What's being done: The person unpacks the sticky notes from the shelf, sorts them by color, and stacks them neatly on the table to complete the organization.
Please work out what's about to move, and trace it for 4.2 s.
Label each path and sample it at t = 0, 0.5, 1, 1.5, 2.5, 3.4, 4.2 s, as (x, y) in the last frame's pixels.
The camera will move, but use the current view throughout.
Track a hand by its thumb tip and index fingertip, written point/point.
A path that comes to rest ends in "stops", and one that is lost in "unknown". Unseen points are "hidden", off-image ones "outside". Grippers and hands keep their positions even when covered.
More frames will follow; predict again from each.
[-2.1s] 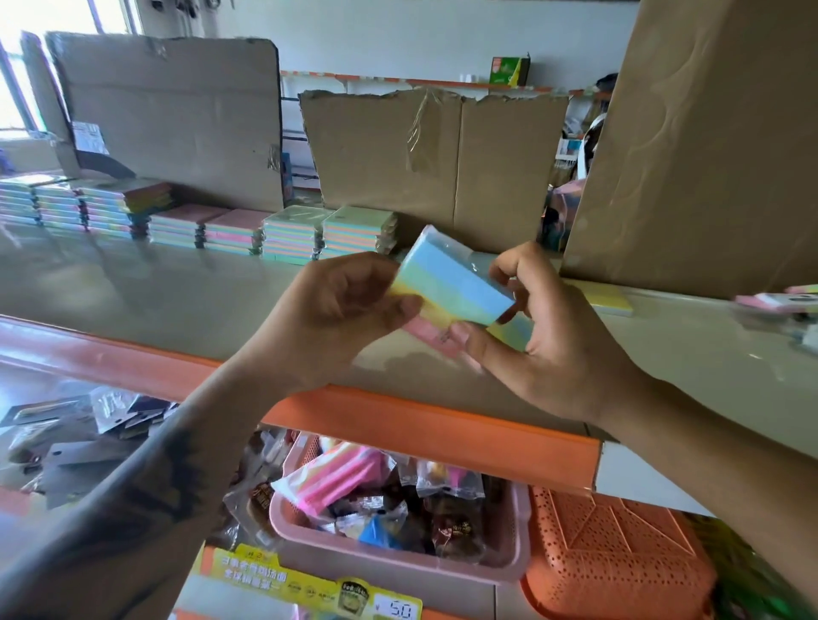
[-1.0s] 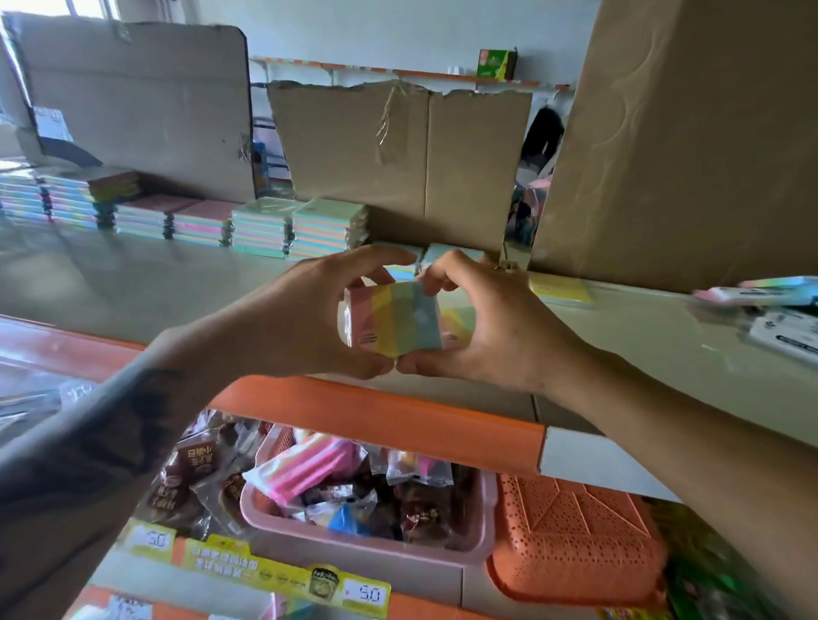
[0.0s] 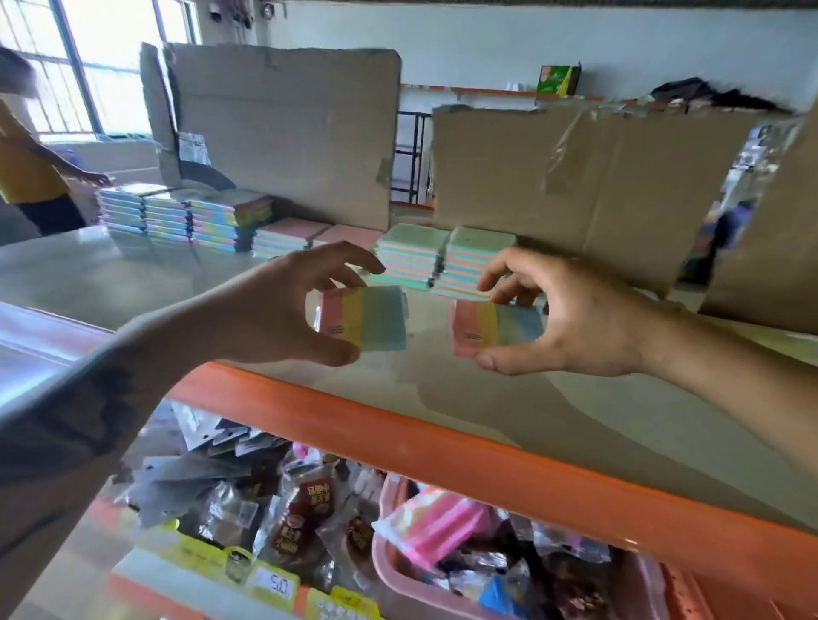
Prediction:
rainbow-striped sticky note pack: (362, 318) (42, 238) (46, 223) (57, 218) outside outside (48, 150)
rainbow-striped sticky note pack: (497, 327) (184, 270) (160, 262) (138, 251) (174, 185) (183, 194) (183, 194)
left hand: (358, 360)/(384, 272) (84, 284)/(137, 222) (83, 267)/(125, 211) (92, 261)/(123, 209) (52, 268)/(105, 231) (35, 258)/(64, 210) outside/(84, 228)
right hand: (480, 367)/(481, 294) (173, 300)/(215, 261) (142, 287)/(190, 257) (113, 272)/(163, 248) (152, 193)/(173, 182) (30, 261)/(65, 229) (91, 180)/(107, 158)

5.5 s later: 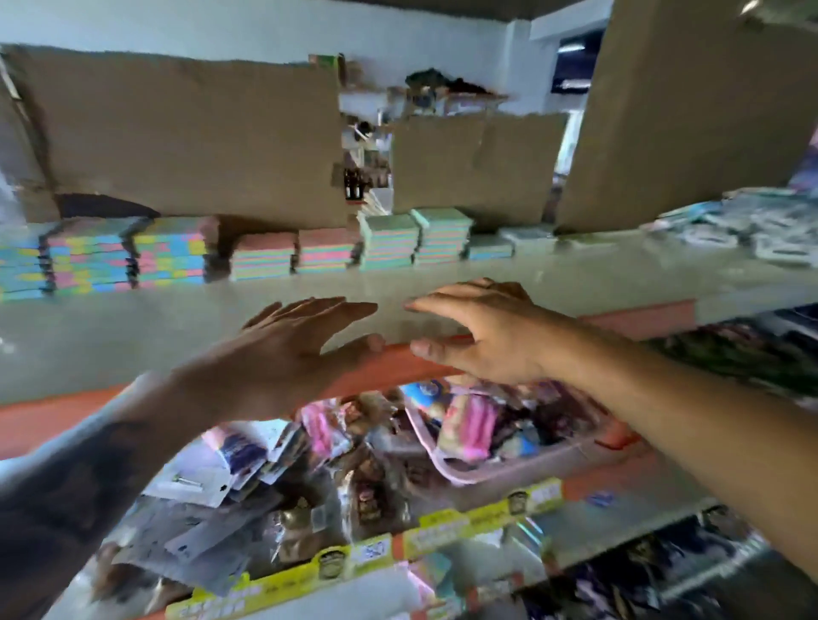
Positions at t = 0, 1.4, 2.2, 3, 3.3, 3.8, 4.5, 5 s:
blue sticky note pack: hidden (721, 234) (715, 248) (659, 259) (647, 268) (654, 253) (648, 245) (612, 227)
yellow sticky note pack: hidden (806, 232) outside (798, 223) (753, 239) (758, 233) stops
left hand: (371, 348)/(377, 301) (729, 249)/(721, 232) (742, 257)/(716, 231) (673, 273)/(654, 239) (672, 281)/(635, 254) (667, 252)/(633, 250) (646, 248)/(627, 257) (614, 221)/(581, 239)
right hand: (411, 343)/(403, 302) (787, 260)/(771, 228) (783, 255)/(762, 227) (728, 264)/(694, 237) (698, 275)/(670, 258) (661, 264)/(651, 247) (667, 272)/(644, 224) (627, 248)/(598, 218)

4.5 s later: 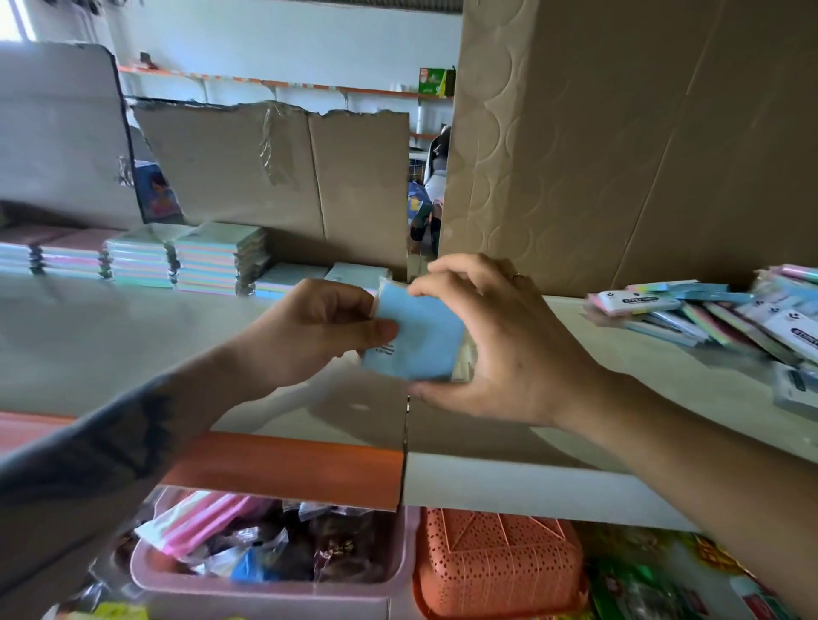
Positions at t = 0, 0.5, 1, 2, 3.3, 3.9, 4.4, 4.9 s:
blue sticky note pack: (415, 332) (357, 291) (288, 266) (293, 270) stops
yellow sticky note pack: (479, 365) (479, 365) (479, 365) (479, 365) (542, 352) (520, 301) (525, 306) (524, 308)
left hand: (395, 336)/(388, 344) (306, 282)/(314, 300) (239, 347)/(262, 311) (381, 350)/(380, 318) (519, 330)/(500, 353) (487, 388)/(467, 335) (503, 384)/(470, 336) (733, 408)/(671, 360)
right hand: (413, 387)/(416, 295) (344, 330)/(351, 271) (269, 283)/(284, 257) (400, 320)/(402, 291) (523, 400)/(513, 325) (515, 320)/(510, 298) (526, 319)/(512, 290) (765, 371)/(749, 351)

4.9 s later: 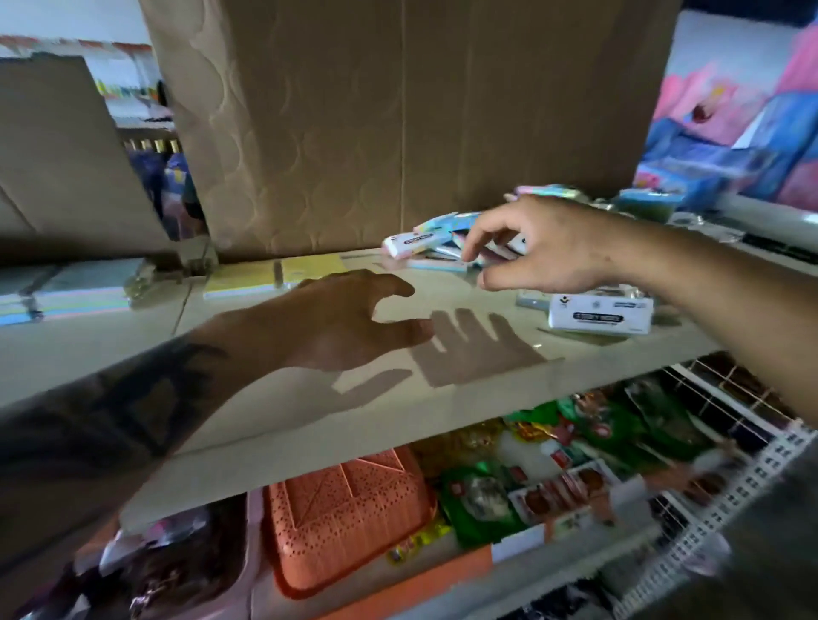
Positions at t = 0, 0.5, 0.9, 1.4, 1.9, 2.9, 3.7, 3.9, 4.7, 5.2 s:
yellow sticky note pack: (601, 311) (583, 309) (568, 293) (723, 277) (766, 302) (377, 297) (204, 318) (205, 302) (278, 249) (320, 264)
golden yellow sticky note pack: hidden hidden hidden (655, 288) (669, 301) (238, 318) (15, 402) stops
left hand: (442, 321)/(421, 290) (553, 324)/(531, 289) (541, 320)/(520, 280) (670, 315)/(644, 259) (677, 307)/(674, 258) (237, 301)/(236, 252) (123, 359)/(110, 321) (110, 321)/(126, 302) (164, 315)/(173, 294) (190, 374)/(191, 324)
right hand: (478, 281)/(466, 267) (597, 338)/(582, 288) (585, 320)/(575, 275) (747, 309)/(734, 257) (808, 335)/(790, 278) (385, 334)/(362, 282) (153, 298)/(181, 318) (155, 273)/(164, 302) (255, 298)/(239, 227) (315, 287)/(297, 262)

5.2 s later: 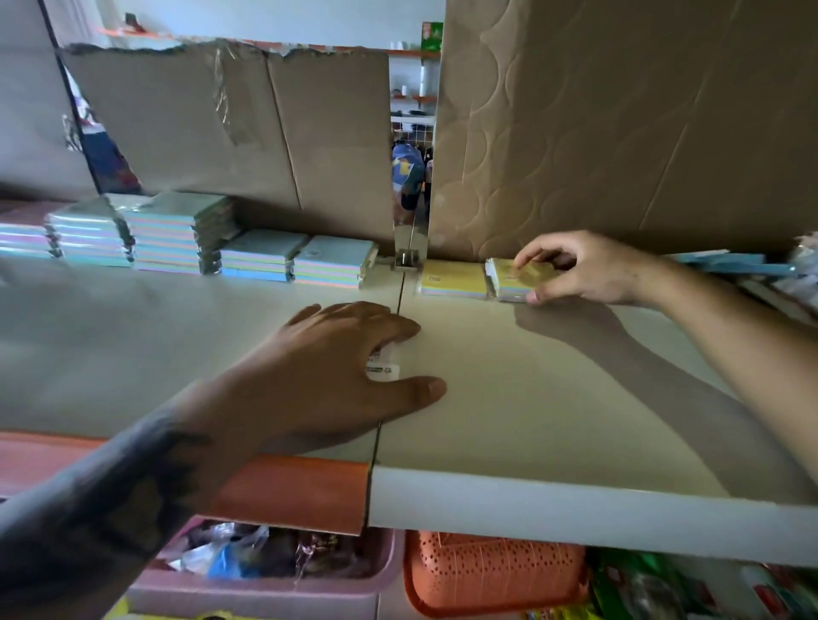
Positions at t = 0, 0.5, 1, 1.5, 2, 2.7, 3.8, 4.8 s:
golden yellow sticky note pack: (381, 363) (365, 356) (369, 346) (397, 307) (420, 303) (455, 264) (446, 269) (446, 269)
rainbow-striped sticky note pack: (659, 276) (659, 276) (659, 276) (659, 276) (659, 276) (659, 276) (659, 276) (643, 254)
blue-edged sticky note pack: hidden hidden (733, 263) (733, 263) (733, 263) (733, 263) (733, 263) (709, 227)
left hand: (443, 382)/(419, 319) (412, 409)/(403, 306) (371, 387)/(382, 306) (377, 309)/(365, 294) (410, 295)/(400, 304) (432, 381)/(423, 313) (669, 324)/(638, 288) (608, 248)/(603, 247)
right hand: (526, 304)/(513, 273) (521, 304)/(511, 271) (426, 361)/(404, 301) (430, 301)/(426, 301) (414, 365)/(404, 263) (451, 285)/(459, 251) (718, 280)/(706, 248) (762, 231)/(754, 225)

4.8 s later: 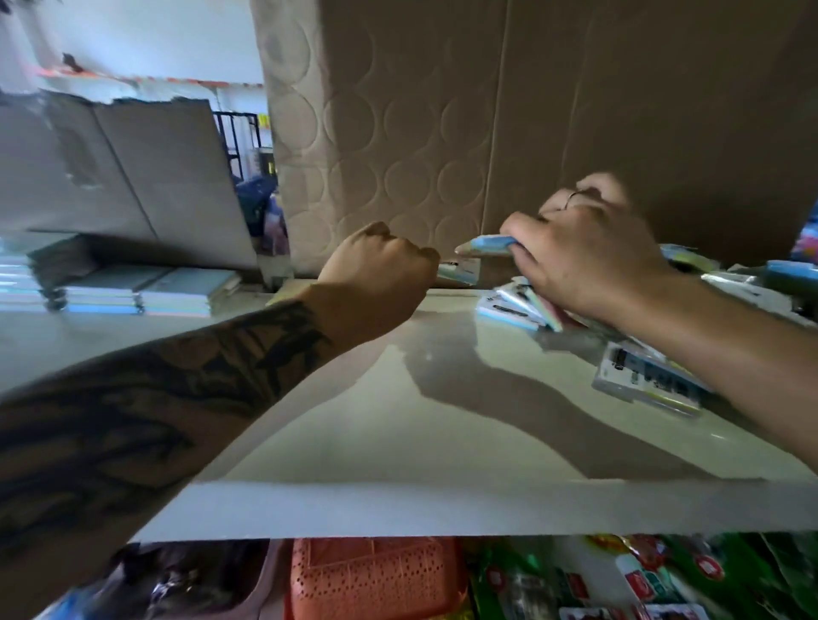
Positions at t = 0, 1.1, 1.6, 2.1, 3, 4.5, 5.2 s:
rainbow-striped sticky note pack: (454, 271) outside outside outside outside outside outside
blue-edged sticky note pack: (492, 245) outside outside outside outside hidden hidden
left hand: (418, 267)/(420, 266) outside outside outside outside outside outside
right hand: (538, 246)/(531, 242) outside/(21, 368) outside outside outside outside outside

